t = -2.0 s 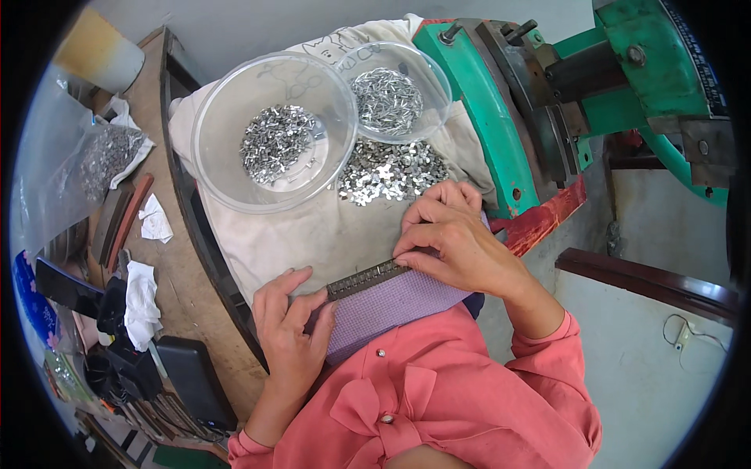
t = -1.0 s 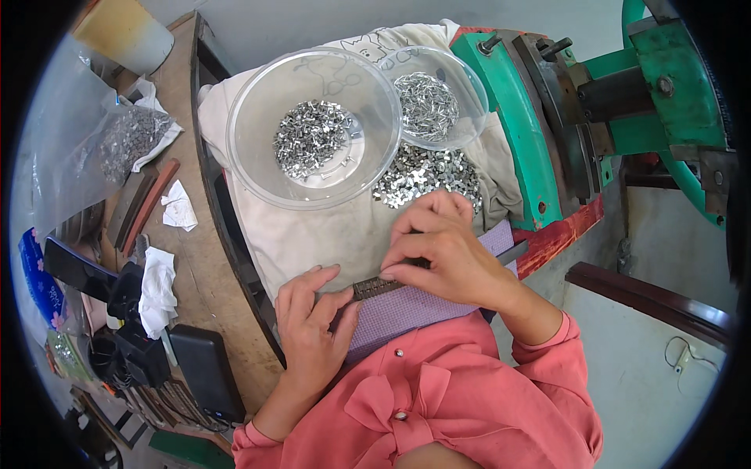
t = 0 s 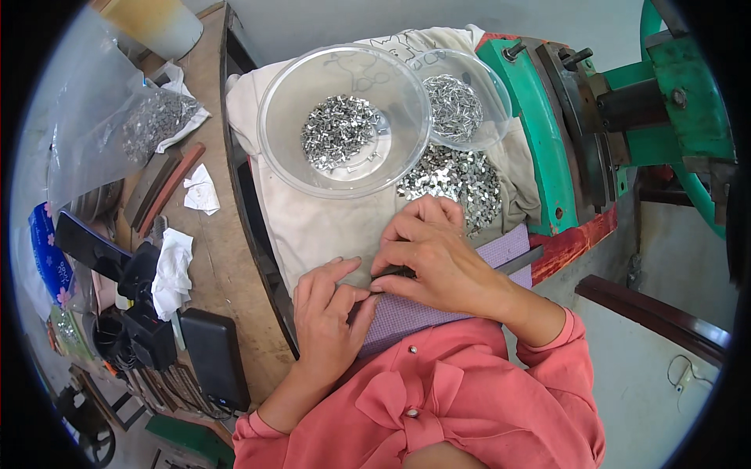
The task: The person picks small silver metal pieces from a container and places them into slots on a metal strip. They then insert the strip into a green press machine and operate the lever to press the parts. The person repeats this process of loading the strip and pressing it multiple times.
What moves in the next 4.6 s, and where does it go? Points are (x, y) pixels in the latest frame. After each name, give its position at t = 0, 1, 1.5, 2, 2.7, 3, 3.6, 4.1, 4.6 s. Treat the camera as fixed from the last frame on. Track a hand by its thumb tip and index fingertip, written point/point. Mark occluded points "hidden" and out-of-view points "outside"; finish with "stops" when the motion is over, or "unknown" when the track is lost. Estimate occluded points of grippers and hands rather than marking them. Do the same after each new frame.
slotted dark metal strip: (393, 274) (389, 283) (409, 278) stops
flat gray metal cover strip: (519, 261) (519, 261) (519, 261) (519, 261) (519, 261) (519, 261) (502, 270) stops
right hand: (383, 287)/(383, 272) (394, 277)/(395, 266) (452, 264)/(455, 255) (452, 267)/(452, 256) (427, 273)/(427, 264) (428, 274)/(426, 262) (506, 274)/(511, 262) (511, 271)/(520, 246) (515, 277)/(520, 251)

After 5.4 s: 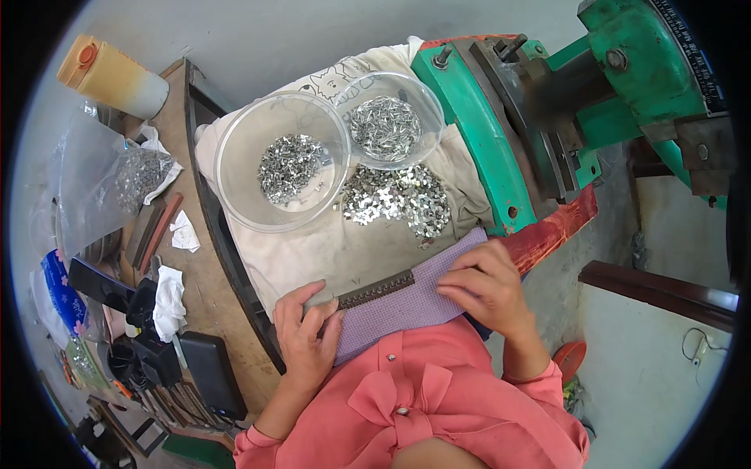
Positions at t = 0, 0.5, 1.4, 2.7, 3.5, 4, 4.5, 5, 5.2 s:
flat gray metal cover strip: hidden hidden hidden hidden hidden (474, 271) (475, 271) (429, 261) (425, 255)
right hand: (445, 288)/(449, 279) (426, 288)/(429, 276) (427, 284)/(427, 277) (424, 277)/(424, 270) (447, 282)/(442, 272) (488, 279)/(487, 256) (488, 280)/(490, 261) (447, 271)/(448, 252) (444, 262)/(446, 244)

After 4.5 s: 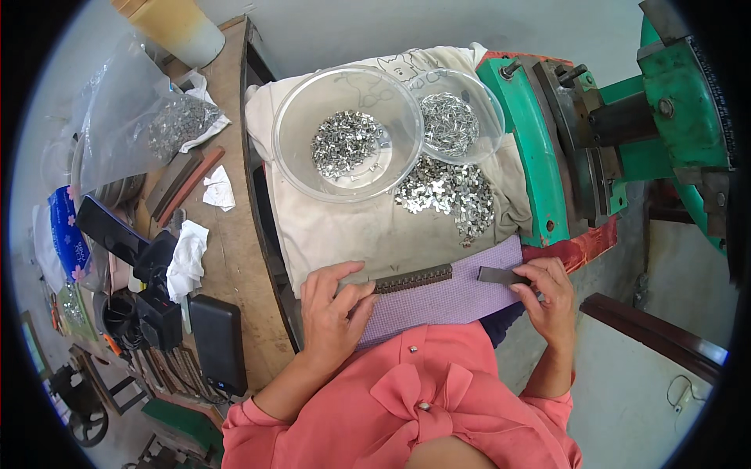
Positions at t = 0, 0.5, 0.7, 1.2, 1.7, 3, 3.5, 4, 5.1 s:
slotted dark metal strip: (412, 279) (411, 279) (411, 277) (410, 276) (410, 275) (407, 294) (549, 247) (597, 236) (598, 164)
flat gray metal cover strip: (503, 277) (466, 259) (463, 252) (461, 246) (451, 252) (411, 289) (560, 247) (601, 240) (594, 153)
right hand: (513, 288)/(518, 270) (478, 273)/(485, 254) (477, 264)/(485, 246) (474, 257)/(482, 240) (467, 265)/(472, 247) (443, 292)/(447, 272) (563, 265)/(583, 253) (592, 265)/(606, 260) (619, 176)/(615, 163)

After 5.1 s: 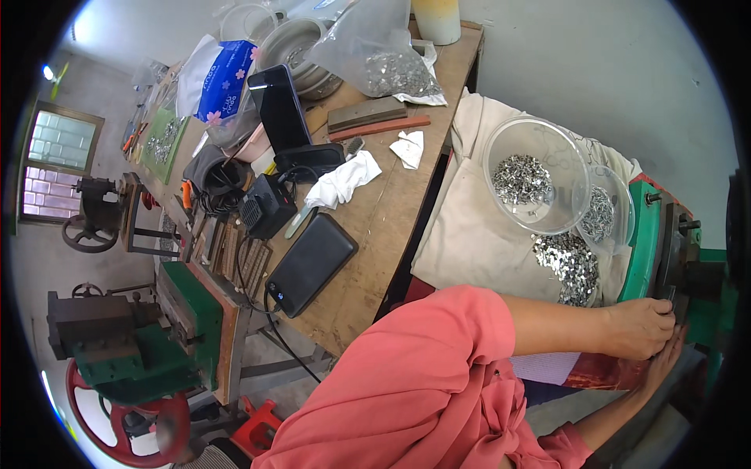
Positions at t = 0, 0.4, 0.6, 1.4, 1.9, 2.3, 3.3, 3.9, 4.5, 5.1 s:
slotted dark metal strip: (669, 312) (659, 317) (653, 320) (644, 312) (655, 288) (655, 285) (654, 288) (654, 292) (639, 317) (654, 322)
flat gray metal cover strip: (671, 300) (662, 301) (657, 301) (648, 313) (658, 288) (658, 285) (657, 288) (656, 293) (643, 318) (657, 322)
left hand: (649, 350)/(656, 338) (638, 348)/(647, 339) (636, 341)/(657, 331) (619, 339)/(661, 277) (639, 309)/(668, 251) (644, 303)/(671, 248) (645, 306)/(672, 249) (643, 309)/(670, 252) (622, 341)/(659, 285) (633, 353)/(663, 287)
right hand: (677, 332)/(680, 321) (670, 330)/(664, 323) (666, 323)/(663, 314) unknown

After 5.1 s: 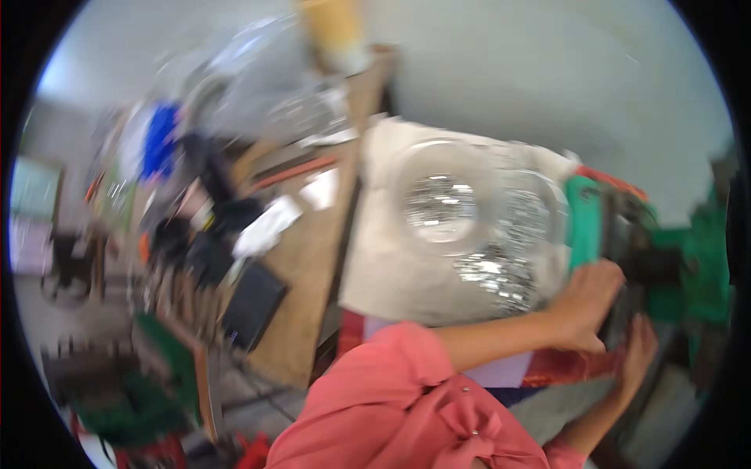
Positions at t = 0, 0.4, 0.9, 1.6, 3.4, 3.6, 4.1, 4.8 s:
slotted dark metal strip: (615, 312) (630, 306) (633, 290) (624, 294) (506, 222) (461, 168) (461, 353) (438, 340)
flat gray metal cover strip: (618, 312) (633, 304) (637, 289) (628, 294) (526, 206) (514, 228) (528, 358) (509, 357)
left hand: (597, 346)/(620, 277) (609, 342)/(631, 274) (610, 331)/(629, 261) (603, 335)/(625, 261) (497, 217)/(513, 195) (457, 180)/(457, 162) (449, 355)/(445, 354) (412, 343)/(408, 322)
right hand: (636, 319)/(631, 318) (655, 307)/(656, 295) (657, 286)/(654, 283) (650, 294)/(644, 298) (558, 225)/(558, 206) (541, 236)/(547, 223) (545, 358)/(548, 357) (442, 327)/(438, 312)

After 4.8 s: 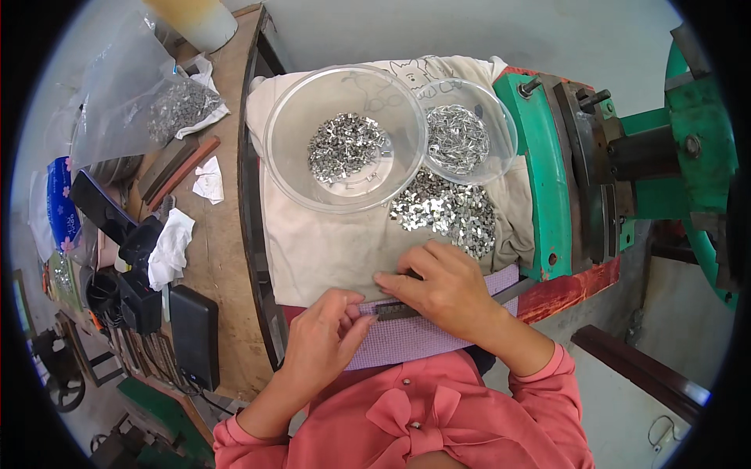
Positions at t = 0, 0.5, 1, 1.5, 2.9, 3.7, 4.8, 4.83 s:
slotted dark metal strip: (397, 311) (426, 302) (426, 302) (426, 302) (426, 302) (426, 302) (410, 295) (411, 294)
left hand: (369, 321)/(356, 299) (398, 277)/(406, 251) (429, 263)/(442, 248) (385, 295)/(385, 280) (407, 261)/(410, 251) (379, 302)/(377, 298) (394, 308)/(393, 296) (394, 309)/(392, 296)
right hand: (396, 293)/(385, 278) (466, 232)/(474, 228) (483, 278)/(485, 265) (489, 276)/(487, 257) (434, 271)/(436, 262) (436, 254)/(433, 241) (422, 308)/(424, 301) (421, 309)/(423, 301)

